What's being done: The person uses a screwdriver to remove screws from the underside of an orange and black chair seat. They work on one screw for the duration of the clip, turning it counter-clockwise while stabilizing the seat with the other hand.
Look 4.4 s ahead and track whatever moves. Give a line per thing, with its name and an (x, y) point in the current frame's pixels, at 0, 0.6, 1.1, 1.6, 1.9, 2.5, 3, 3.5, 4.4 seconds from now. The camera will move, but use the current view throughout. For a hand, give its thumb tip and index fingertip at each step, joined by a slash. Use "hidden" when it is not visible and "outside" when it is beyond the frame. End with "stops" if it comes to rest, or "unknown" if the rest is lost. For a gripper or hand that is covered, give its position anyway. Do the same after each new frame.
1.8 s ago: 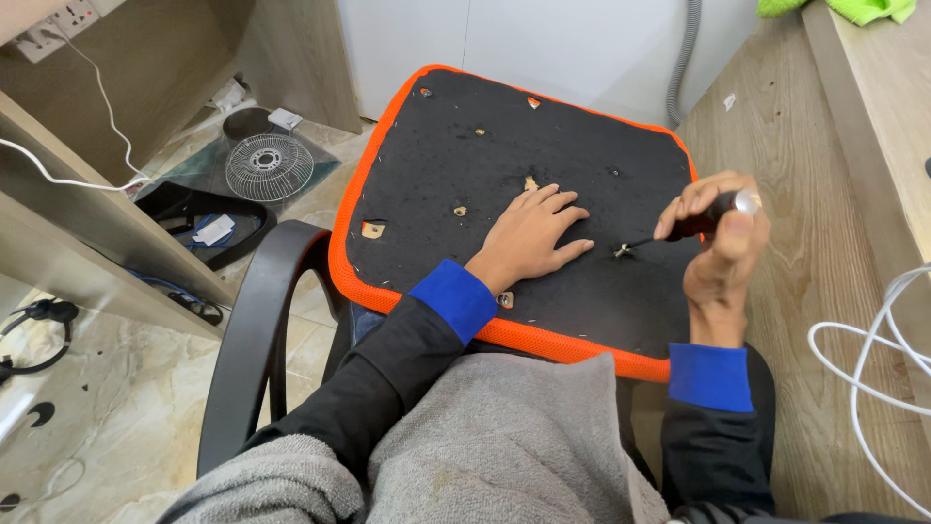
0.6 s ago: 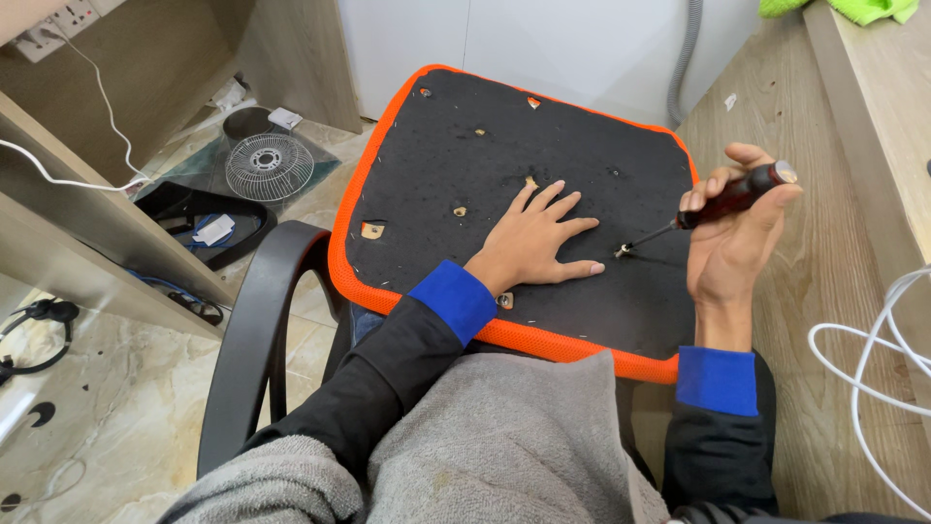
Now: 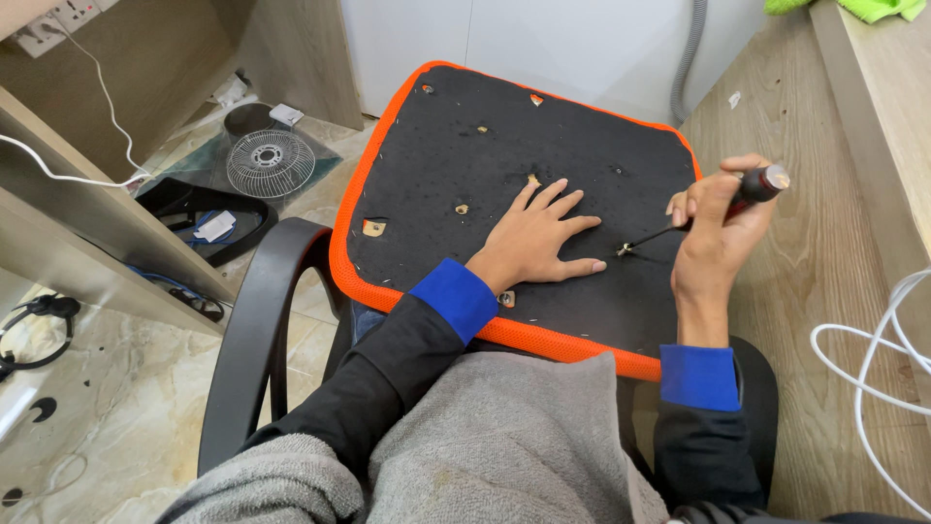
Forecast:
black and red screwdriver: (708, 214) (691, 200) (681, 203) (696, 203) (692, 208) (694, 203) (685, 205) (699, 211) (700, 204)
right hand: (732, 169)/(724, 163) (732, 188)/(693, 162) (712, 187)/(678, 162) (736, 189)/(698, 160) (711, 193)/(704, 178) (778, 198)/(704, 172) (685, 185)/(708, 169) (719, 189)/(719, 173) (722, 195)/(765, 139)

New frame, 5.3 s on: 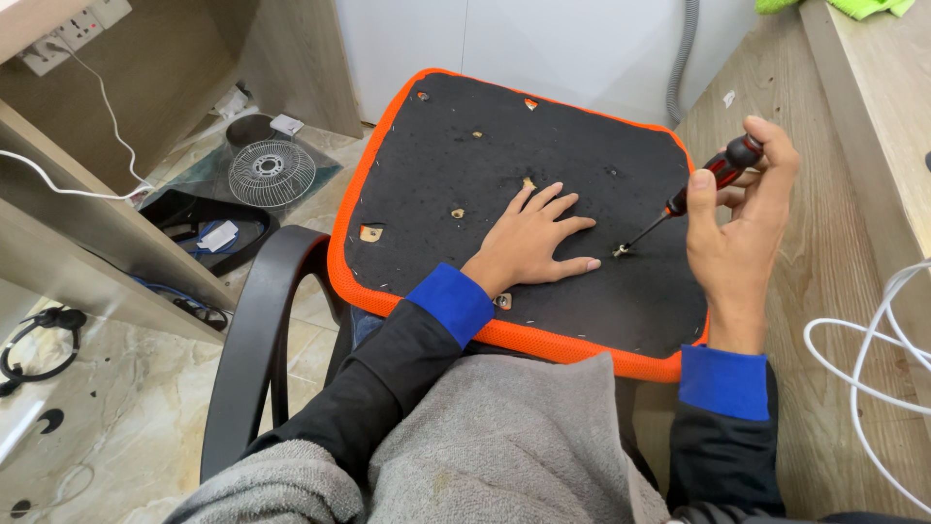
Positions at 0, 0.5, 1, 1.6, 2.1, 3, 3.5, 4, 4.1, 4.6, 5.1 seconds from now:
black and red screwdriver: (695, 194) (702, 196) (697, 193) (667, 195) (654, 193) (667, 196) (670, 193) (683, 191) (686, 192) stops
right hand: (698, 170)/(749, 129) (711, 179)/(771, 126) (708, 185)/(758, 131) (666, 186)/(703, 135) (646, 186)/(675, 134) (672, 183)/(697, 140) (671, 178)/(702, 138) (690, 171)/(726, 133) (688, 171)/(732, 133) (693, 176)/(739, 132) (701, 175)/(747, 132)

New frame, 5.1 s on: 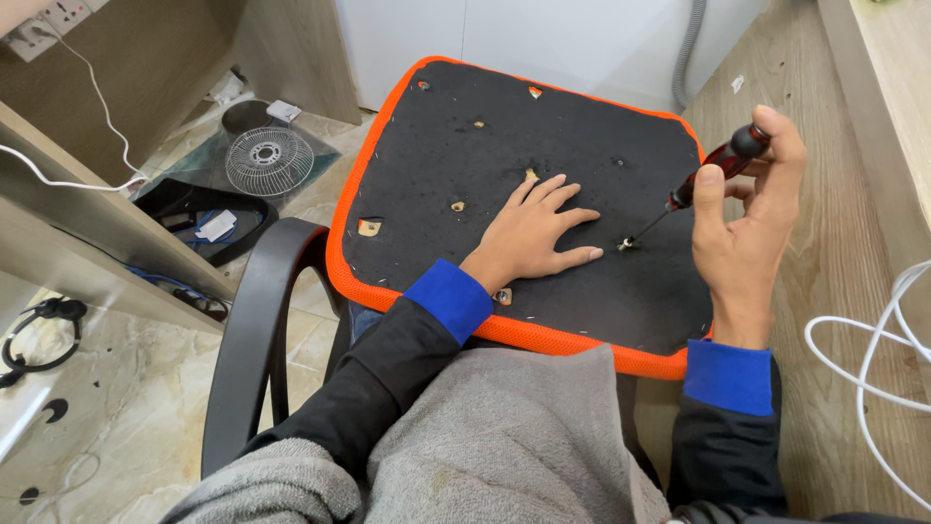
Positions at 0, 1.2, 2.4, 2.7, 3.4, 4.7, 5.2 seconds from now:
right hand: (708, 165)/(757, 120) (721, 168)/(777, 115) (716, 170)/(770, 120) (724, 174)/(768, 126) (716, 168)/(772, 128) (723, 173)/(762, 117) (716, 170)/(755, 119)

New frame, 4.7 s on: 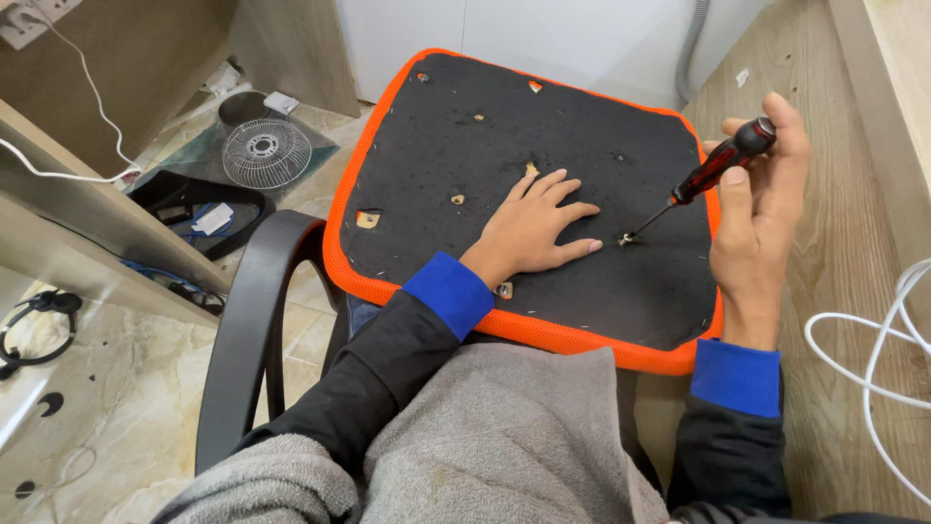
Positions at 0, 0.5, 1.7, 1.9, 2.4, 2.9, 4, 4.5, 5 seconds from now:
right hand: (729, 168)/(769, 112) (721, 165)/(762, 113) (725, 161)/(788, 111) (718, 164)/(784, 117) (714, 162)/(790, 109) (719, 166)/(788, 113) (720, 165)/(774, 117) (719, 164)/(773, 115) (716, 165)/(782, 119)

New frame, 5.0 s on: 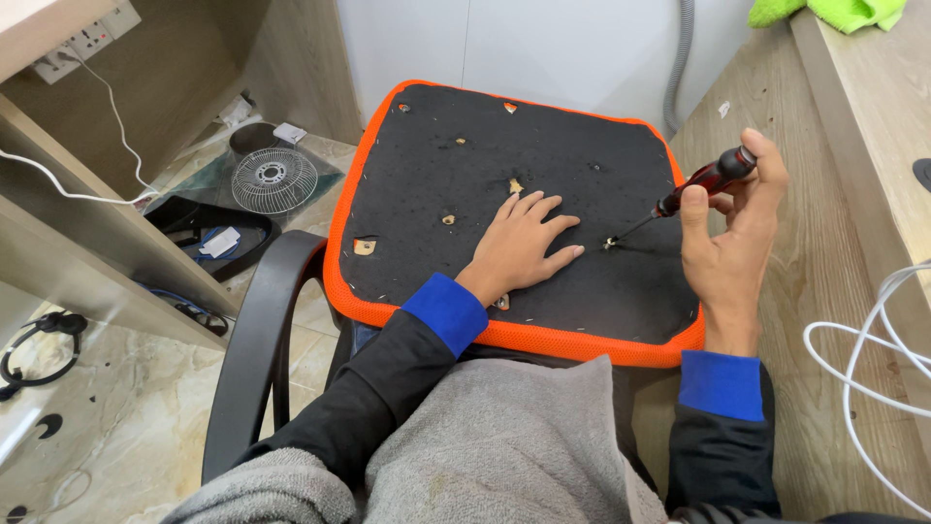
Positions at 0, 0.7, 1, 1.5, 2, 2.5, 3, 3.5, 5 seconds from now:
left hand: (577, 253)/(573, 222) (579, 253)/(574, 222) (579, 253)/(574, 222) (578, 253)/(573, 222) (579, 253)/(574, 222) (585, 257)/(579, 209) (596, 275)/(584, 204) (594, 277)/(573, 212) (592, 275)/(571, 212)

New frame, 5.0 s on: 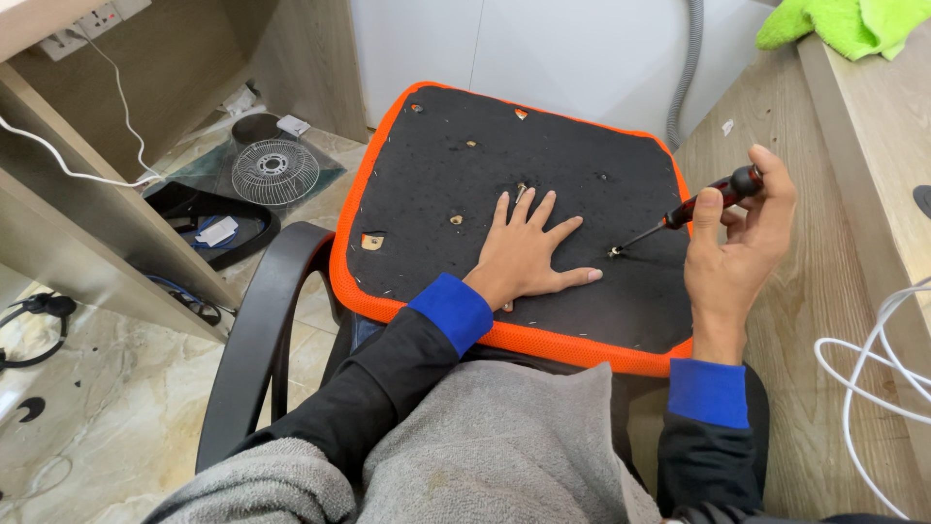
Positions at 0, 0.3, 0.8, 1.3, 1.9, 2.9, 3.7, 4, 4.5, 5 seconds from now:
right hand: (710, 189)/(755, 150) (701, 193)/(742, 153) (702, 198)/(737, 154) (693, 199)/(738, 156) (695, 194)/(736, 161) (705, 196)/(746, 159) (698, 201)/(738, 152) (702, 203)/(744, 153) (713, 199)/(748, 154) (710, 197)/(745, 157)

